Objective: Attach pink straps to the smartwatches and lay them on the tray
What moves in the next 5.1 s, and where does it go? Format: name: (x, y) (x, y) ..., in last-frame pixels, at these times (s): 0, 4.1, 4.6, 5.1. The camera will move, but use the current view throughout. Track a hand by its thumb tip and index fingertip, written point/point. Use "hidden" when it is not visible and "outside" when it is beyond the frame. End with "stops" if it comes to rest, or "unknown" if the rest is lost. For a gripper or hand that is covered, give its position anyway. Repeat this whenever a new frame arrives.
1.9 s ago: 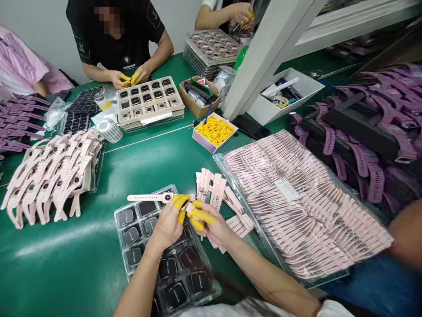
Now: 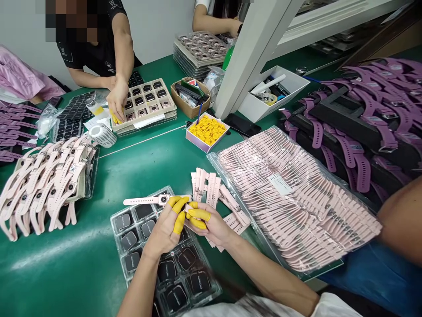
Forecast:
smartwatch with pink straps: (184, 208) (143, 214) stops
smartwatch with pink straps: hidden (189, 215) (181, 215) (147, 210)
left hand: (182, 216)/(189, 198) (191, 224)/(188, 218) (189, 218)/(183, 210) (155, 207)/(155, 201)

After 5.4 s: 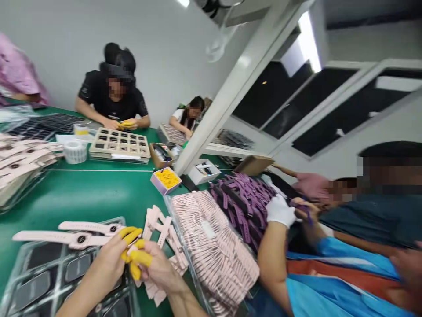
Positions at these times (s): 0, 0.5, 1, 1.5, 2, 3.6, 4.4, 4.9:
smartwatch with pink straps: (134, 242) (135, 240) (138, 238) (137, 245) (107, 250) (46, 251) (42, 256) (42, 256)
smartwatch with pink straps: hidden hidden hidden hidden hidden (120, 251) (122, 248) (125, 236)
left hand: (126, 248)/(141, 233) (123, 244)/(137, 231) (131, 245)/(143, 230) (135, 251)/(145, 232) (80, 258)/(93, 260) (10, 252)/(28, 245) (111, 259)/(114, 258) (116, 251)/(116, 250)
right hand: (133, 250)/(132, 255) (137, 248)/(137, 251) (142, 240)/(142, 249) (142, 241)/(141, 250) (130, 265)/(129, 252) (171, 222)/(174, 218) (158, 227)/(154, 231) (149, 237)/(145, 245)

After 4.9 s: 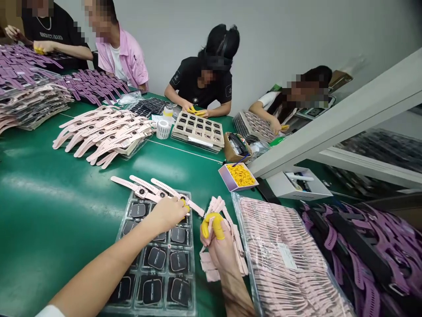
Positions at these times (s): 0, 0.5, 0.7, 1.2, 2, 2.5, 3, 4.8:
smartwatch with pink straps: (185, 206) (201, 218) (201, 219) (205, 217) (196, 207) (200, 216) (200, 213) (183, 205)
left hand: (181, 213)/(181, 213) (195, 220)/(205, 220) (192, 222)/(204, 220) (197, 224)/(206, 220) (198, 208)/(195, 205) (196, 217)/(206, 213) (197, 216)/(206, 212) unknown
right hand: (215, 217)/(207, 223) (202, 227)/(196, 230) (203, 228)/(199, 232) (209, 225)/(207, 237) (204, 224)/(199, 235) (201, 222)/(199, 226) (204, 223)/(202, 230) (200, 224)/(196, 228)

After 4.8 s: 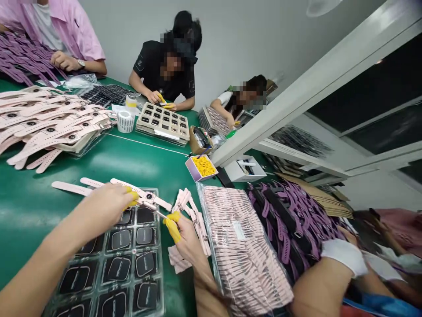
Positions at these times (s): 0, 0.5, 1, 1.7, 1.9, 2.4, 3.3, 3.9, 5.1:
smartwatch with pink straps: hidden hidden (133, 213) (179, 206) (175, 210) (172, 211) (171, 213) (169, 214) (165, 212)
right hand: (167, 221)/(164, 226) (180, 208)/(181, 205) (188, 194)/(190, 192) (176, 210)/(165, 211) (167, 213)/(157, 218) (175, 212)/(169, 221) (172, 214)/(166, 224) (169, 213)/(165, 225) (169, 219)/(162, 227)

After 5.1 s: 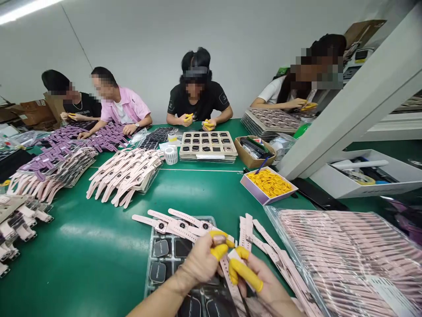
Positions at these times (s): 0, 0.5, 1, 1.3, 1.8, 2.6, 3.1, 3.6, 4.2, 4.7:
smartwatch with pink straps: (223, 247) (226, 245) (223, 246) (224, 244) (224, 249) (186, 244) stops
smartwatch with pink straps: (161, 248) (161, 248) (161, 248) (161, 248) (161, 248) (161, 244) (161, 242) (195, 226) (227, 244) (230, 244)
left hand: (228, 243)/(228, 237) (225, 247)/(234, 242) (222, 248)/(235, 242) (222, 253)/(231, 238) (223, 255)/(231, 242) (166, 230)/(165, 229) (161, 244)/(160, 242) (201, 225)/(198, 223) (217, 249)/(237, 237) (223, 250)/(239, 236)

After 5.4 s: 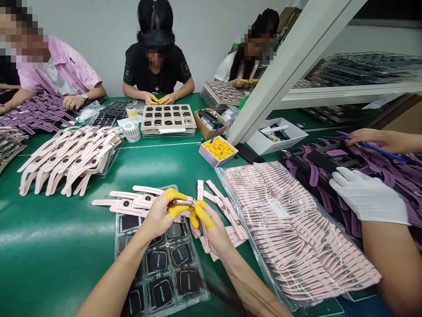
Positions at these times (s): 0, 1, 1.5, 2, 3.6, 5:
smartwatch with pink straps: (184, 203) (189, 203) (189, 208) (186, 207) (128, 222) (128, 222)
smartwatch with pink straps: hidden hidden hidden hidden (176, 226) (185, 208)
left hand: (186, 207)/(188, 201) (184, 209)/(195, 198) (185, 213)/(194, 201) (177, 215)/(189, 195) (178, 240)/(173, 232) (181, 215)/(191, 202)
right hand: (196, 208)/(190, 211) (192, 208)/(192, 216) (191, 208)/(194, 216) (193, 214)/(192, 215) (206, 192)/(210, 182) (193, 213)/(189, 219)

